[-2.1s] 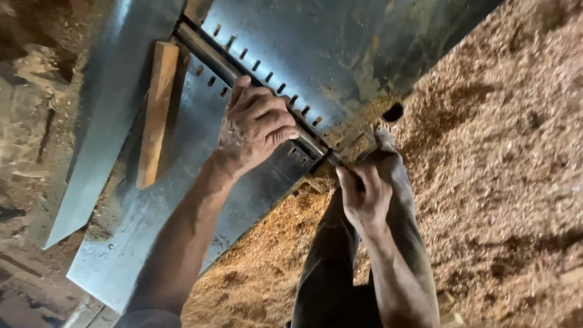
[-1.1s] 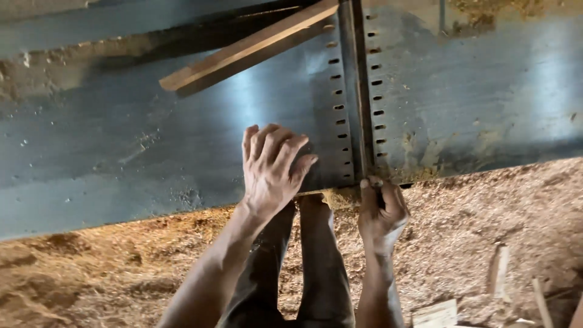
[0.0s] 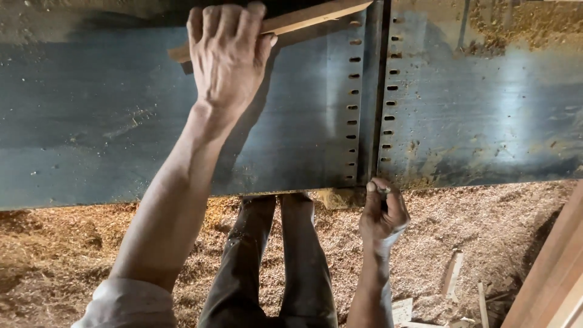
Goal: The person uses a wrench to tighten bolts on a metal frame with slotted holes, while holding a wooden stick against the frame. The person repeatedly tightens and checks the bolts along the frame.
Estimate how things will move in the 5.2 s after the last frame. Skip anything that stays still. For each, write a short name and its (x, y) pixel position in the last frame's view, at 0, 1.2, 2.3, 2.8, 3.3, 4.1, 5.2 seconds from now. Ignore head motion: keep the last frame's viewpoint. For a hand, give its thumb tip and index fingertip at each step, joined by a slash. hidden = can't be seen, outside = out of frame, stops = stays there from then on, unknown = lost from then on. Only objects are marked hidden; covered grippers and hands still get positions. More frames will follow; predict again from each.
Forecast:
wooden stick: (271, 28) (329, 68) (303, 94) (239, 49) stops
small wrench with dark handle: (383, 191) (381, 194) (377, 197) (375, 195) (378, 197) (390, 175) (392, 166)
left hand: (273, 31)/(257, 10) (330, 59)/(323, 59) (307, 95)/(291, 96) (359, 71)/(363, 46) (377, 17)/outside (385, 9)/(383, 2) (378, 11)/(378, 3)
right hand: (373, 186)/(374, 182) (372, 187)/(372, 183) (368, 186)/(367, 185) (370, 188)/(371, 182) (372, 190)/(378, 187) (390, 178)/(393, 169) (399, 173)/(398, 164)

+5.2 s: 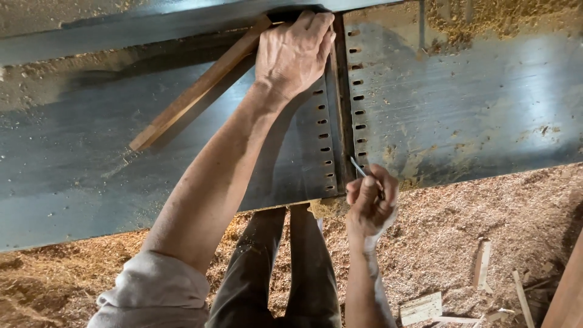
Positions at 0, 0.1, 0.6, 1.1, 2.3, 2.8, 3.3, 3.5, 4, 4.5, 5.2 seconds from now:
small wrench with dark handle: (364, 175) (365, 173) (370, 160) (377, 104) (379, 79) (378, 214) (365, 210) (365, 211) (367, 214) (383, 228) (365, 236)
steel cutter head with blade: (340, 105) (340, 104) (340, 104) (339, 103) (340, 100) (341, 106) (348, 109) (347, 109) (347, 108) (343, 117) (339, 110)
left hand: (328, 30)/(325, 23) (327, 30)/(326, 23) (328, 29)/(327, 20) (329, 30)/(326, 24) (333, 31)/(330, 17) (328, 33)/(323, 26) (323, 59)/(319, 44) (302, 82)/(299, 68) (335, 51)/(331, 28) (328, 38)/(334, 35) (341, 33)/(346, 23)
right hand: (371, 181)/(369, 172) (372, 177)/(371, 170) (371, 154)/(373, 157) (389, 111)/(380, 105) (383, 80)/(387, 84) (365, 202)/(364, 198) (354, 192)/(355, 187) (355, 192)/(354, 188) (357, 191)/(353, 189) (399, 235)/(380, 222) (366, 242)/(357, 243)

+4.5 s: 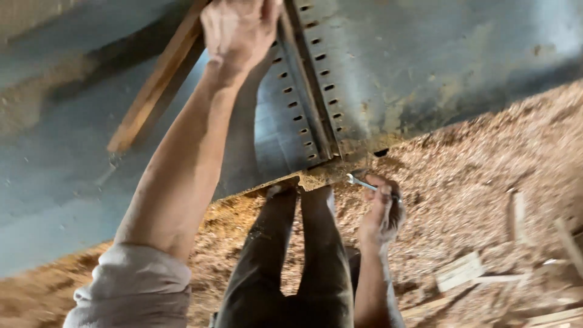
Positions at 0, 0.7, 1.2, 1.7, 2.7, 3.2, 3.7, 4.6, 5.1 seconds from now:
small wrench with dark handle: (372, 187) (354, 199) (368, 139) outside outside outside outside outside outside
steel cutter head with blade: (305, 77) (302, 71) (293, 74) (296, 68) (284, 65) (285, 64) (284, 63) (285, 64) (289, 62)
left hand: outside outside (251, 9)/outside outside (243, 6)/outside (240, 6)/outside (237, 3)/outside (241, 1)/outside outside
right hand: (387, 190)/(371, 181) (356, 204)/(347, 207) (376, 145)/(369, 138) outside outside outside outside outside outside

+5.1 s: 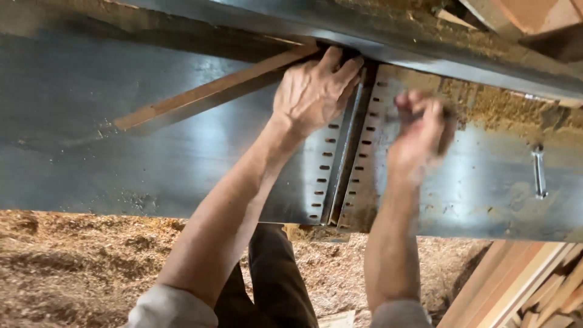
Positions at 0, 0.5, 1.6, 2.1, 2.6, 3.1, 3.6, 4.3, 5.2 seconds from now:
small wrench with dark handle: (422, 113) (329, 245) (336, 247) (343, 244) (336, 243) (341, 242) stops
left hand: (354, 76)/(354, 60) (361, 78)/(359, 69) (344, 178)/(350, 163) (346, 171)/(339, 158) (347, 170)/(344, 157) (343, 173)/(338, 159) (348, 163)/(339, 152) (343, 168)/(339, 154) (347, 169)/(340, 153)
right hand: (436, 106)/(415, 103) (317, 236)/(328, 231) (326, 228)/(329, 231) (332, 231)/(333, 228) (328, 227)/(331, 228) stops

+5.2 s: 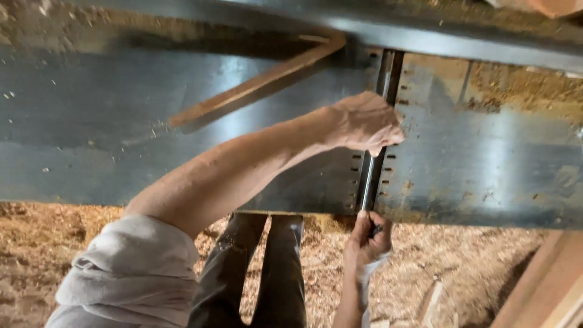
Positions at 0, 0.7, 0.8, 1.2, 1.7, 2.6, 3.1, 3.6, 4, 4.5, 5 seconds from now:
left hand: (379, 156)/(372, 140) (383, 139)/(372, 137) (383, 134)/(373, 136) (376, 146)/(370, 142) (379, 145)/(374, 140) (387, 138)/(373, 140) (379, 147)/(370, 141) (377, 154)/(372, 139) (379, 152)/(373, 139) (384, 146)/(373, 138) (371, 156)/(372, 140)

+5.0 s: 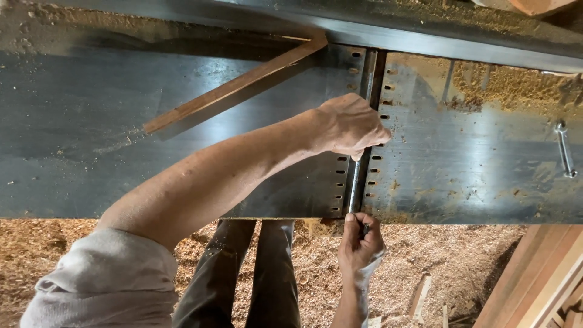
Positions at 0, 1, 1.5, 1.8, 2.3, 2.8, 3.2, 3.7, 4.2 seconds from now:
left hand: (357, 158)/(358, 142) (365, 153)/(360, 142) (365, 158)/(359, 142) (359, 161)/(359, 142) (360, 158)/(358, 143) (364, 158)/(374, 76) stops

